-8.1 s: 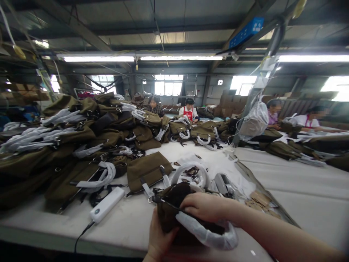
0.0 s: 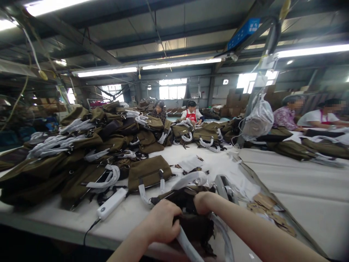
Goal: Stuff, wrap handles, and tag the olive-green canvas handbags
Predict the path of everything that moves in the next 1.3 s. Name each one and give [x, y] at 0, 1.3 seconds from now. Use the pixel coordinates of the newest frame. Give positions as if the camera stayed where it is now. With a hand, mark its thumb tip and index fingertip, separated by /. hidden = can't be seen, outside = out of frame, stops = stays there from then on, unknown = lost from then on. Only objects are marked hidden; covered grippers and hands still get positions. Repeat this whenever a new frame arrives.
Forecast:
left hand: [178, 224]/[181, 223] [160, 228]/[147, 201]

